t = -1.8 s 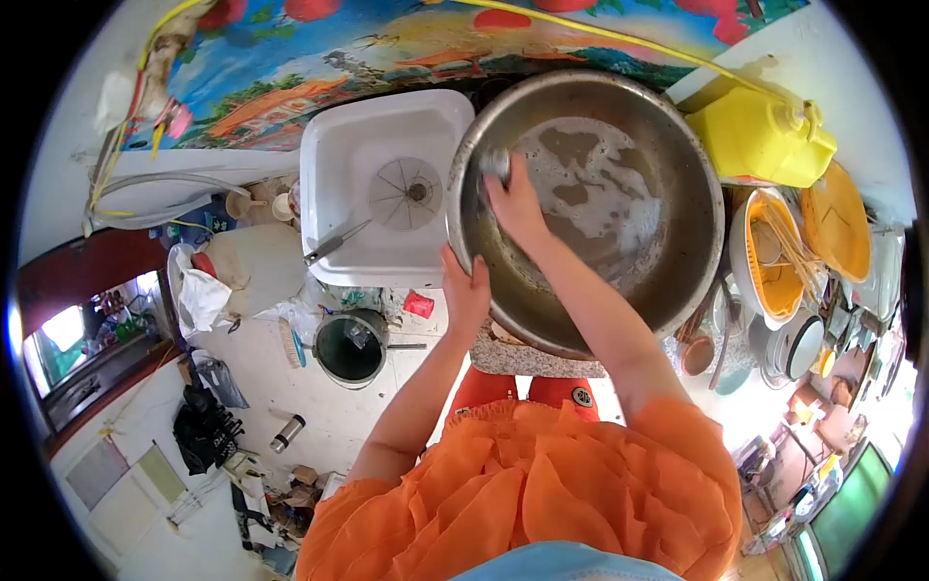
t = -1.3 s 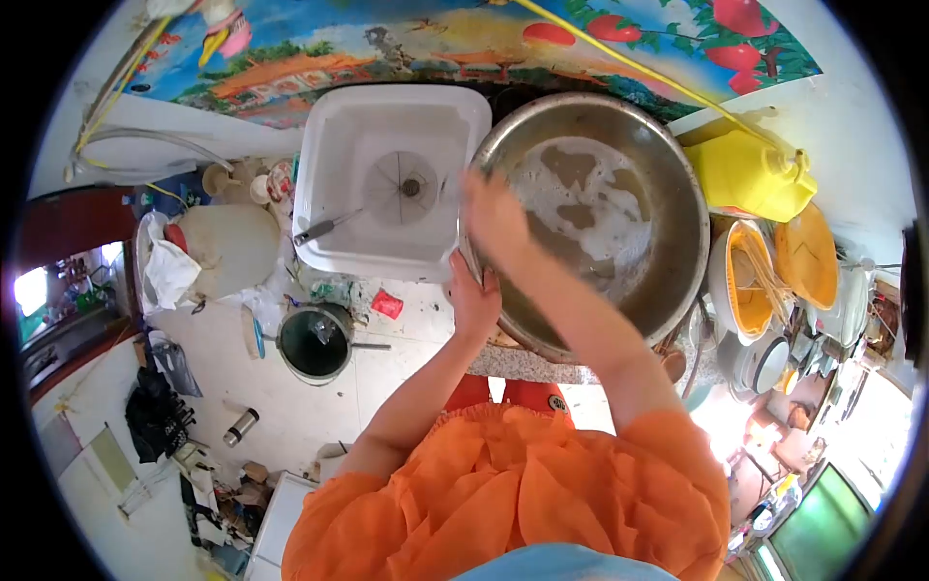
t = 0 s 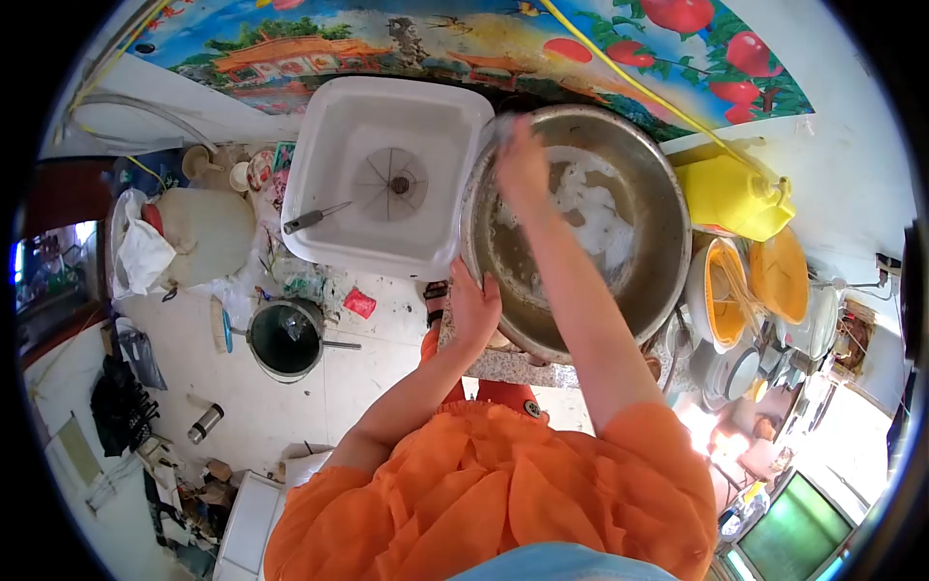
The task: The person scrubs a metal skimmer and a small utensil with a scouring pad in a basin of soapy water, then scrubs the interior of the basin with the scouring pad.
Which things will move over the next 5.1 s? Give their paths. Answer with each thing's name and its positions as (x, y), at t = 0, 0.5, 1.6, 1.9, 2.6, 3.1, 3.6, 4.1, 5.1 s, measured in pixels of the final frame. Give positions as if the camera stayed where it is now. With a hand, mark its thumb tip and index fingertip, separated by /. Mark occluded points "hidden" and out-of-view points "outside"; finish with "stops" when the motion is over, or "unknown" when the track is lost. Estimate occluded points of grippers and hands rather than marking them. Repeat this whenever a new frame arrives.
gray metallic scouring pad: (505, 131) (455, 213) (496, 144) (531, 127) (514, 247) (450, 256) (492, 156) (462, 208) (477, 177)
large round steel basin: (576, 232) (574, 239) (564, 241) (565, 247) (569, 274) (560, 254) stops
left hand: (490, 278)/(463, 254) (479, 258)/(464, 244) (486, 294)/(470, 285) (490, 302)/(473, 291) (472, 279)/(463, 256) (475, 286)/(464, 271) (471, 273)/(459, 273) (472, 263)/(462, 260) (473, 277)/(463, 270)
right hand: (506, 143)/(514, 127) (453, 214)/(451, 202) (490, 149)/(496, 141) (534, 116)/(545, 111) (500, 254)/(514, 231) (447, 239)/(459, 217) (483, 170)/(495, 155) (464, 190)/(476, 171) (489, 180)/(505, 156)

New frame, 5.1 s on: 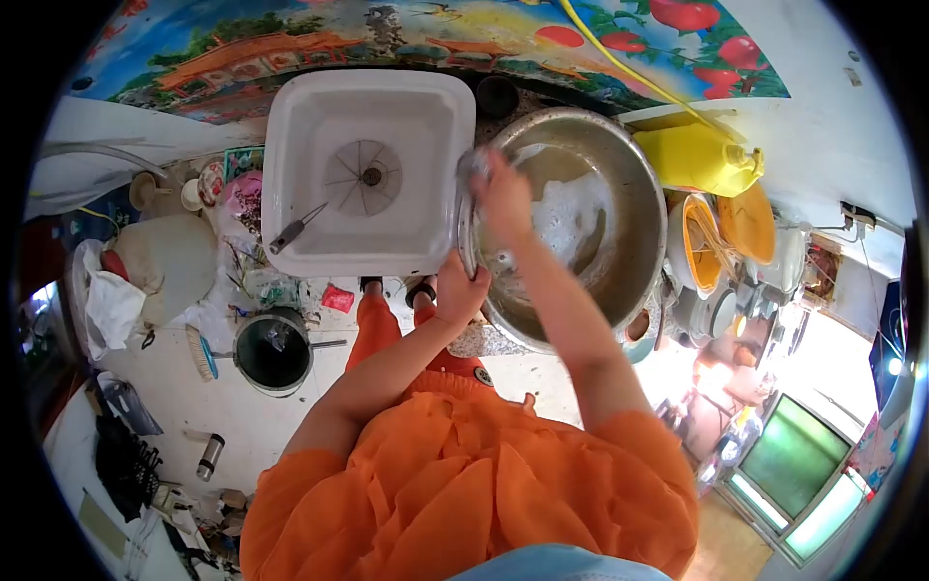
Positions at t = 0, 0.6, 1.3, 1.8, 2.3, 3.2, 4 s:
gray metallic scouring pad: (473, 167) (463, 236) (471, 209) (465, 232) (509, 129) (522, 129) (472, 182)
left hand: (482, 266)/(469, 261) (486, 267)/(475, 258) (482, 265)/(469, 258) (482, 261)/(467, 253) (484, 268)/(471, 260) (478, 229)/(470, 216) (482, 228)/(471, 217)
right hand: (486, 169)/(499, 144) (465, 234)/(462, 203) (479, 212)/(475, 186) (468, 220)/(471, 193) (500, 140)/(518, 121) (511, 152)/(513, 121) (495, 166)/(494, 143)

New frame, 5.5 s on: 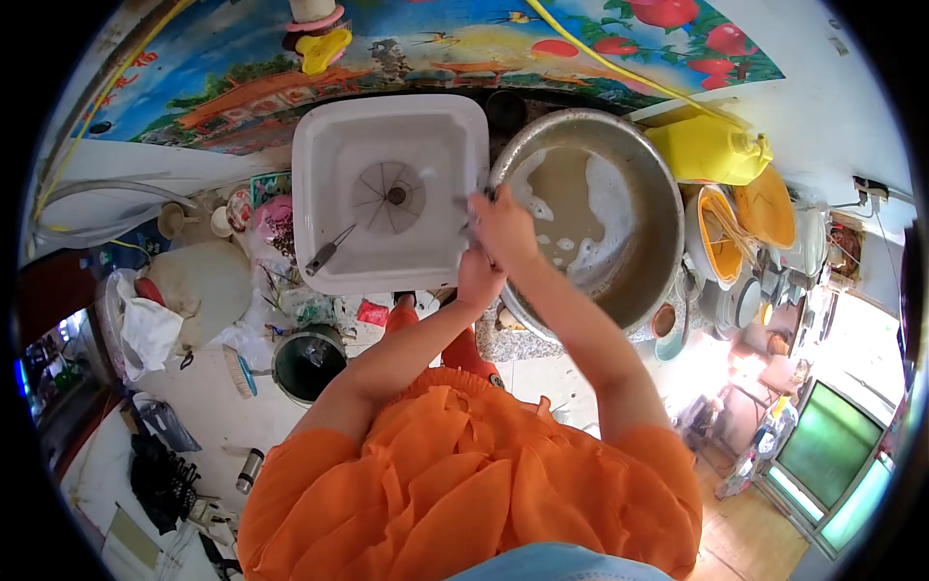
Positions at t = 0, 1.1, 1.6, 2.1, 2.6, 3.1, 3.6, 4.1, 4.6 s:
gray metallic scouring pad: (479, 208) (513, 129) (487, 216) (523, 122) (512, 171) (521, 118) (511, 126) (553, 97) (488, 191)
left hand: (506, 251)/(493, 240) (508, 260)/(494, 256) (517, 263)/(499, 257) (511, 263)/(494, 258) (516, 283)/(500, 268) (498, 237)/(491, 224) (502, 236)/(496, 222) (511, 267)/(497, 256) (506, 229)/(495, 220)
right hand: (474, 219)/(480, 203) (499, 156)/(512, 138) (485, 208)/(503, 191) (507, 139)/(526, 128) (501, 176)/(519, 162) (521, 133)/(533, 117) (520, 132)/(524, 123) (553, 106)/(569, 89) (468, 207)/(483, 188)

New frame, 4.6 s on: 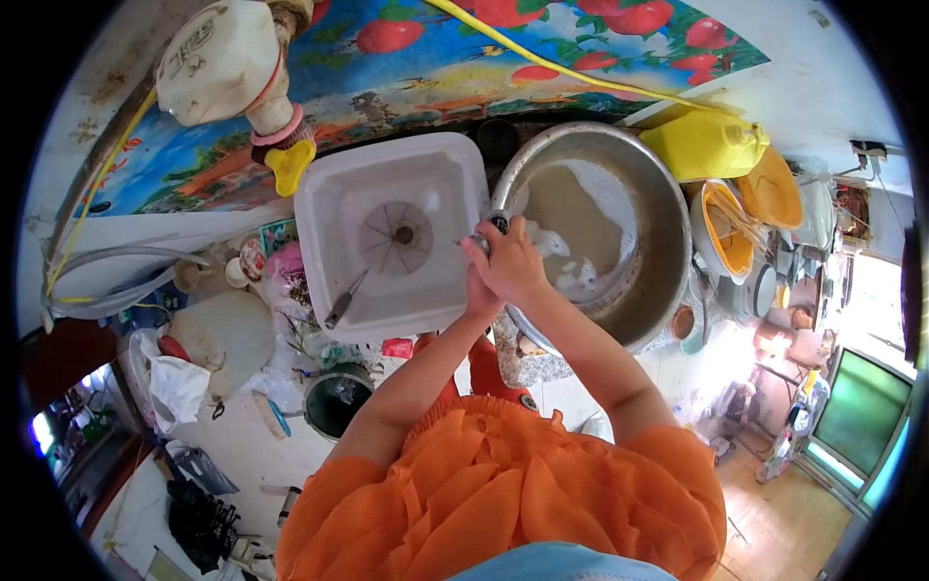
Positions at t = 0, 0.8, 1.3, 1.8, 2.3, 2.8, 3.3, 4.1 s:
gray metallic scouring pad: (489, 231) (513, 146) (494, 190) (514, 161) (542, 130) (493, 228) (535, 141) (536, 139)
right hand: (472, 249)/(484, 228) (501, 162)/(509, 148) (494, 197)/(499, 182) (509, 166)/(522, 156) (541, 134)/(551, 129) (496, 215)/(506, 201) (520, 158)/(536, 148) (532, 148)/(544, 136)

